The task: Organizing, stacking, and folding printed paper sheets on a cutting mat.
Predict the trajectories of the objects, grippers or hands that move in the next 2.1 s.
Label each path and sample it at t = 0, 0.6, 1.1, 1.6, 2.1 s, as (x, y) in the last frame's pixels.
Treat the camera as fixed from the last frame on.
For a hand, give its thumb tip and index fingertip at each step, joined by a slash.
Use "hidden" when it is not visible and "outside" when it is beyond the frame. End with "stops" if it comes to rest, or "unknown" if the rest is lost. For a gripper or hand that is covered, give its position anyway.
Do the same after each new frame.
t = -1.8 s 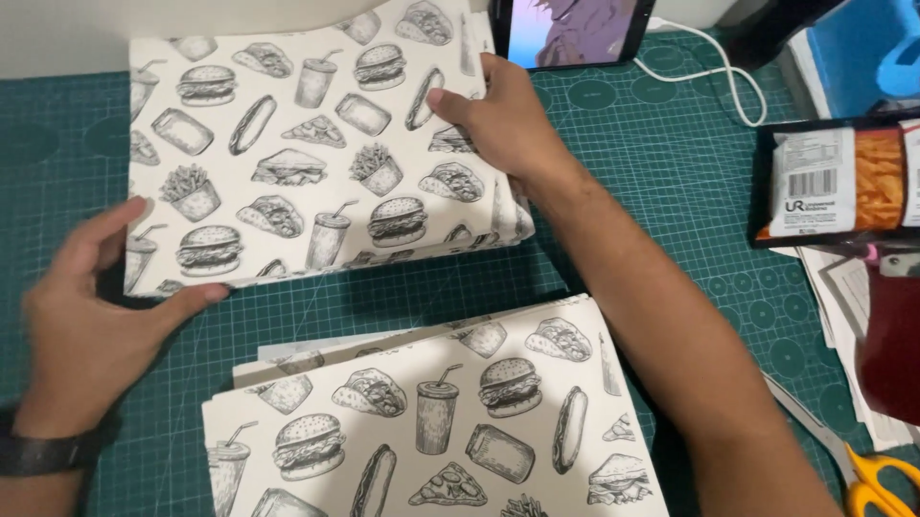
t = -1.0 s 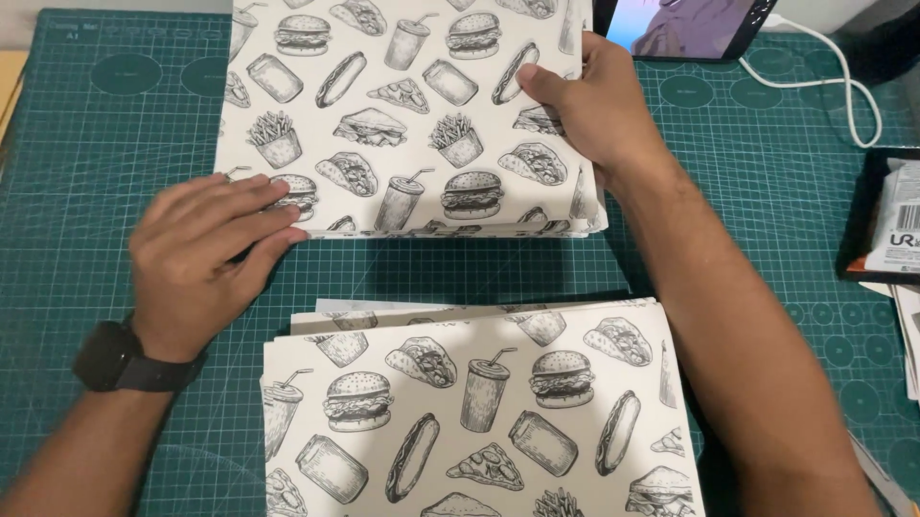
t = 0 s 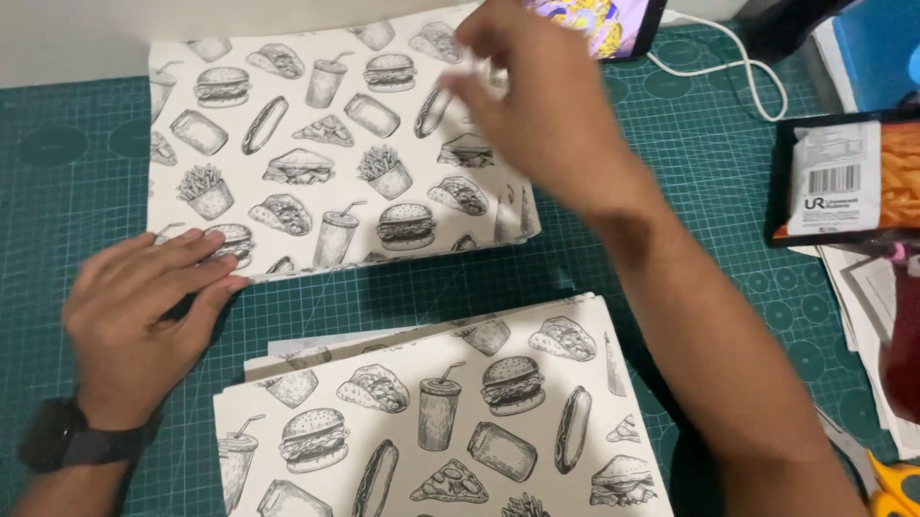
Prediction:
left hand: (245, 276)/(231, 267) (243, 272)/(230, 262) (245, 277)/(232, 263) (244, 273)/(214, 240) (247, 279)/(194, 230)
right hand: (442, 89)/(455, 49) (450, 219)/(388, 179) (433, 243)/(397, 189) (427, 279)/(395, 206) (433, 275)/(399, 205)

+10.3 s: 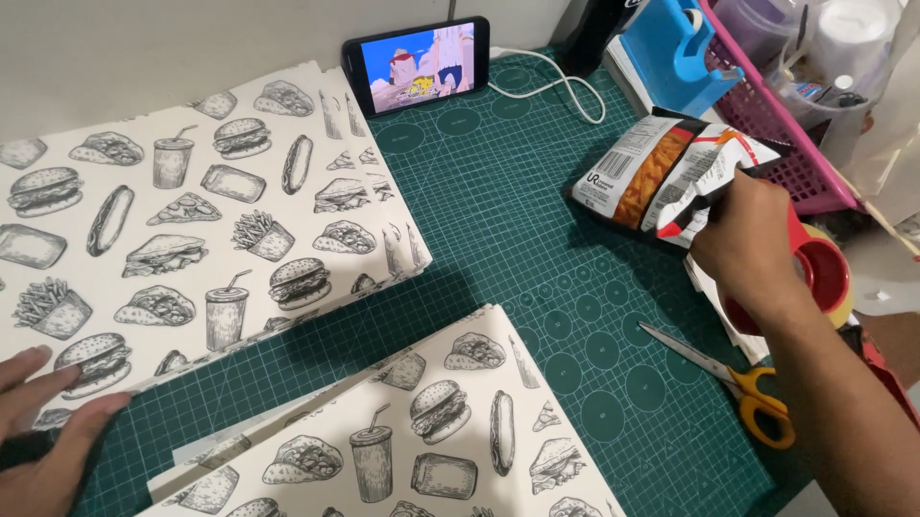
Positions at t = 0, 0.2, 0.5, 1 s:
snack bag: (673, 175) (676, 172) (673, 167) (685, 142)
right hand: (695, 213)/(696, 188) (716, 221)/(707, 174) (708, 201)/(707, 164) (748, 150)/(738, 127)

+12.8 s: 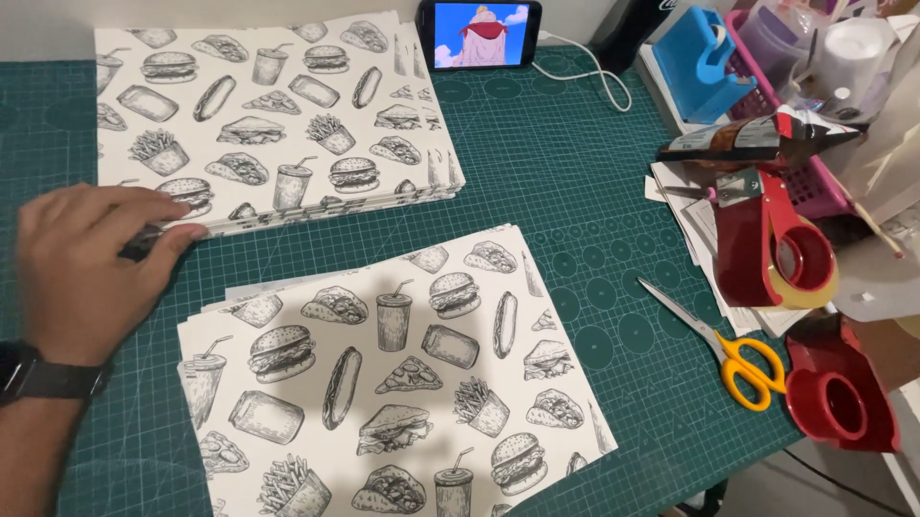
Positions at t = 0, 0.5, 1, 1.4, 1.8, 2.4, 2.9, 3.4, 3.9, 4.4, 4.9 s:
left hand: (203, 233)/(178, 211) (205, 228)/(182, 208) (201, 228)/(177, 216) (200, 235)/(175, 221) (197, 236)/(175, 223) (197, 243)/(171, 211) (113, 214)/(117, 203) (479, 271)/(473, 239) (450, 267)/(466, 268) (457, 273)/(471, 266) (462, 276)/(475, 261)

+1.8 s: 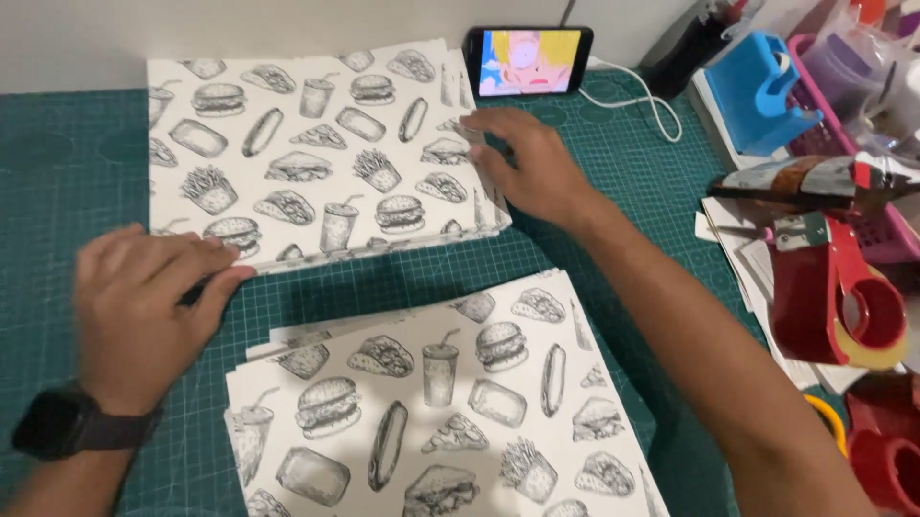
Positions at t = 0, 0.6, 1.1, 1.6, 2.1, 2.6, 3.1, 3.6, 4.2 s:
left hand: (252, 273)/(231, 260) (250, 278)/(227, 247) (178, 260)/(182, 248) (536, 325)/(530, 290) (503, 314)/(520, 317) (510, 321)/(525, 316) (513, 323)/(530, 311) (504, 323)/(528, 315) (517, 316)/(536, 303)
right hand: (475, 152)/(465, 126) (557, 202)/(545, 177) (629, 282)/(622, 265) (578, 318)/(589, 269) (599, 316)/(600, 293) (603, 318)/(610, 295) (591, 327)/(616, 297) (572, 316)/(596, 276) (583, 302)/(596, 266)

